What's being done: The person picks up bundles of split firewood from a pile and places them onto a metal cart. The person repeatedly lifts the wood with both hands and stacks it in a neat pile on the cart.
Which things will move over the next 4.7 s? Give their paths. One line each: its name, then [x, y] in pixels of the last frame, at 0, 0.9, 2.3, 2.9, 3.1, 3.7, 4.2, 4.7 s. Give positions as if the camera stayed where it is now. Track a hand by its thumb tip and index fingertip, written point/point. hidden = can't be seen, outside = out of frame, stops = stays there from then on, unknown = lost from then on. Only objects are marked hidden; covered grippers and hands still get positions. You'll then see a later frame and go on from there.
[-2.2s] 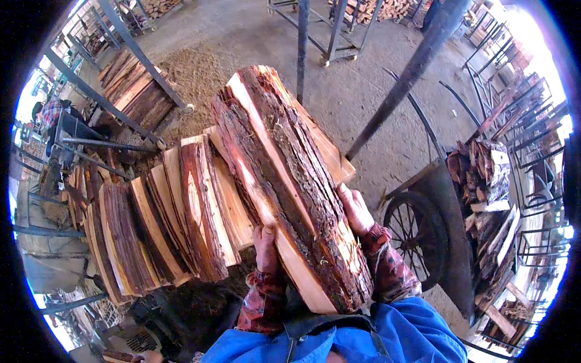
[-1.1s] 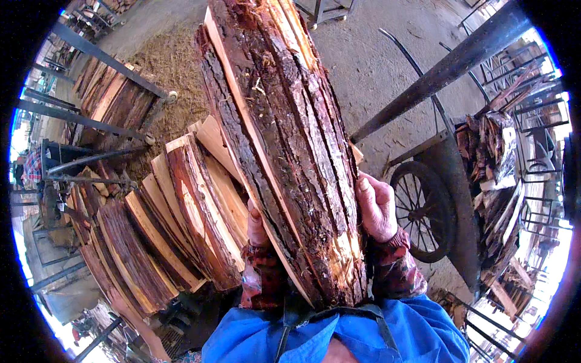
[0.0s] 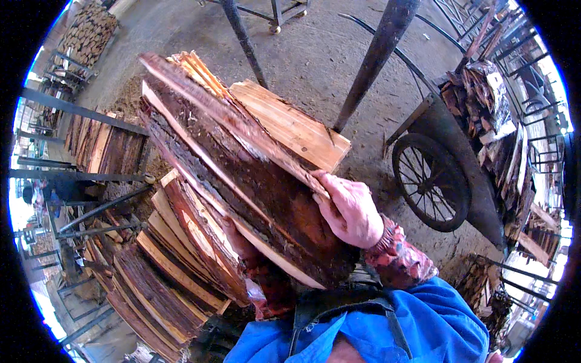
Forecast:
bundle of bark-covered wood slabs: [241, 186] [276, 116] [278, 115] [278, 115] [279, 113] stops
thin bark-backed wood slab: [236, 123] [376, 170] [309, 110] [291, 96] [290, 92] [295, 93] stops
wide pale split plank: hidden [237, 181] [237, 181] [237, 181] [237, 181] [237, 181] [250, 186] [260, 153]
left hand: [221, 219]/[230, 199] [292, 110]/[261, 118] [321, 112]/[310, 103] [331, 120]/[320, 107] [335, 122]/[324, 110] [318, 117]/[305, 108] [239, 181]/[222, 187] [255, 147]/[229, 149]
right hand: [324, 200]/[317, 178] [403, 209]/[401, 199] [335, 126]/[340, 123] [346, 131]/[344, 129] [351, 131]/[348, 131] [348, 120]/[350, 133] [350, 122]/[352, 133] [353, 118]/[352, 128]

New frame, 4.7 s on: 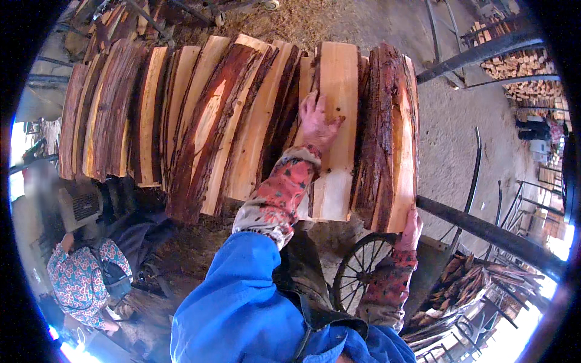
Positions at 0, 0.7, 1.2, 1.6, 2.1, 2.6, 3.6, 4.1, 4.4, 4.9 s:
thin bark-backed wood slab: [412, 136] [418, 123] [418, 123] hidden hidden hidden hidden hidden hidden hidden
left hand: [338, 120]/[322, 95] [341, 135]/[332, 113] [229, 222]/[220, 220] [280, 261]/[273, 264] [223, 273]/[223, 270] [209, 295]/[211, 294] [204, 300]/[208, 298] [185, 304]/[189, 302] [173, 306]/[176, 304] [155, 310]/[157, 308]
right hand: [415, 206]/[403, 207] [419, 200]/[407, 199] [418, 193]/[403, 191] [414, 210]/[409, 206] [325, 252]/[327, 252] [271, 245]/[276, 246] [226, 248]/[229, 246] [190, 250]/[193, 247] [169, 253]/[169, 250] [137, 277]/[138, 273]

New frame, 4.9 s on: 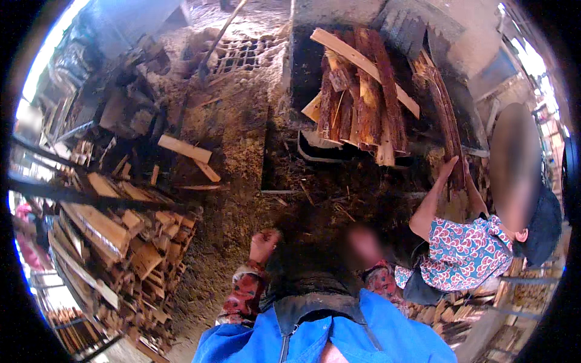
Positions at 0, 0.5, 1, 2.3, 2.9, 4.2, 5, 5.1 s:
bundle of dark reddish bark slabs: [356, 95] [356, 95] [356, 95] [354, 64] [354, 85] [359, 84] [354, 88] [355, 89]
long narrow pale plank: hidden hidden hidden hidden hidden [426, 92] [418, 90] [410, 67]
flat pale board: [368, 66] [368, 66] [354, 66] [344, 44] [329, 45] stops
left hand: [275, 235]/[275, 236] [276, 168]/[276, 169] [332, 98]/[329, 96] [358, 89]/[349, 78] [337, 74]/[320, 62] [333, 71]/[325, 76] stops
right hand: [351, 231]/[351, 229] [390, 133]/[395, 126] [384, 94]/[397, 85] [355, 110]/[372, 93] [397, 89]/[404, 84] [399, 111]/[404, 105] [418, 130]/[429, 127] [410, 104]/[418, 102]

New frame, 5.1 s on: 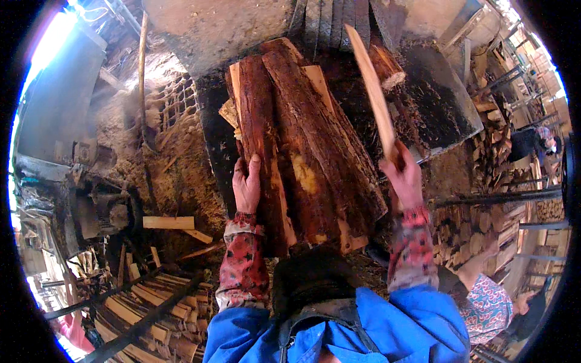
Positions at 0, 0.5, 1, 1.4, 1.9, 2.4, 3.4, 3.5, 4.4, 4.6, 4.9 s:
bundle of dark reddish bark slabs: [298, 154] [297, 158] [298, 161] [294, 198] [295, 207] [293, 206] [292, 197] [293, 197] [255, 229] [253, 237] [241, 229]
long narrow pale plank: [373, 95] [330, 101] [329, 110] [324, 151] [333, 162] [329, 167] [332, 153] [332, 153] [287, 181] [265, 179] [250, 161]
left hand: [255, 158]/[251, 154] [252, 154]/[245, 148] [257, 163]/[252, 158] [259, 222]/[248, 212] [261, 227]/[263, 223] [259, 225]/[266, 222] [260, 221]/[273, 209] [260, 222]/[273, 209] [237, 281]/[235, 250] [238, 285]/[233, 260] [244, 287]/[232, 260]
right hand: [382, 160]/[395, 143] [346, 119]/[351, 123] [345, 131]/[346, 139] [345, 177]/[345, 179] [345, 182]/[341, 185] [342, 189]/[335, 192] [350, 187]/[346, 184] [348, 189]/[345, 185] [317, 224]/[313, 205] [307, 222]/[303, 204] [299, 194]/[288, 177]

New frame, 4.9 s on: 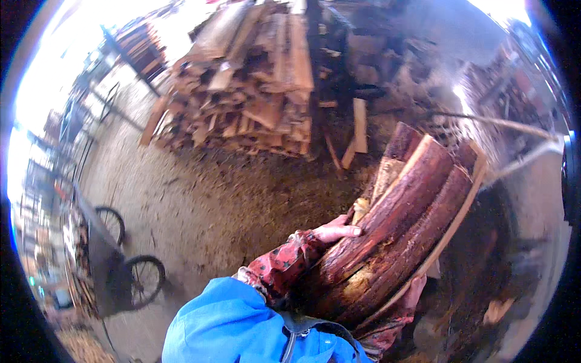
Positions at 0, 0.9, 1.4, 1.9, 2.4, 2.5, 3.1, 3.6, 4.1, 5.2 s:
bundle of dark reddish bark slabs: [395, 227] [377, 153] [258, 148] [174, 225] [150, 253] [146, 251] [106, 183] [131, 146] [123, 145] [123, 145]
long narrow pale plank: [447, 236] [453, 165] [297, 123] [114, 212] [84, 253] [81, 249] [64, 161] [81, 141] [79, 147] [79, 147]
narrow rough bark strip: hidden hidden [77, 257] [77, 257] [77, 257] [77, 257] [77, 257] [77, 257] [90, 254] [79, 231]
left hand: [359, 231]/[365, 214] [357, 263]/[354, 220] [276, 278]/[243, 243] [190, 300]/[182, 280] [155, 318]/[152, 297] [149, 313]/[149, 295] [57, 198]/[65, 197] [84, 171]/[76, 177] [110, 264]/[109, 271] [94, 254]/[90, 259]
right hand: [416, 278]/[421, 266] [433, 226]/[429, 202] [350, 183]/[325, 145] [182, 226]/[167, 206] [122, 261]/[120, 239] [115, 256]/[114, 236] [67, 159]/[69, 141] [102, 154]/[100, 144] [107, 147]/[111, 134] [108, 150]/[111, 137]

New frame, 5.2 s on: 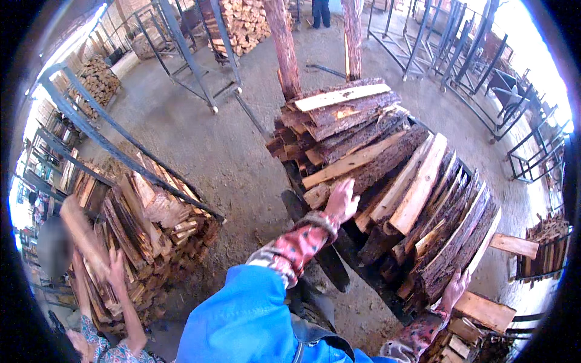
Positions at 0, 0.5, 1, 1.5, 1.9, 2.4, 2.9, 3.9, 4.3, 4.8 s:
narrow rough bark strip: [386, 162] [364, 170] stops
left hand: [354, 198]/[348, 180] [319, 268]/[315, 264] [267, 260]/[265, 259] [232, 243]/[231, 245] [239, 261]/[239, 264] [205, 247]/[207, 248] [212, 239]/[212, 237] [239, 182]/[240, 176] [238, 160]/[243, 152] [241, 153]/[247, 144]
right hand: [459, 269]/[468, 267] [461, 261]/[470, 256] [356, 191]/[367, 178] [240, 194]/[247, 179] [266, 183]/[276, 167] [357, 205]/[379, 200] [359, 208]/[378, 204] [354, 214]/[374, 213] [359, 203]/[368, 203] [308, 196]/[324, 196]

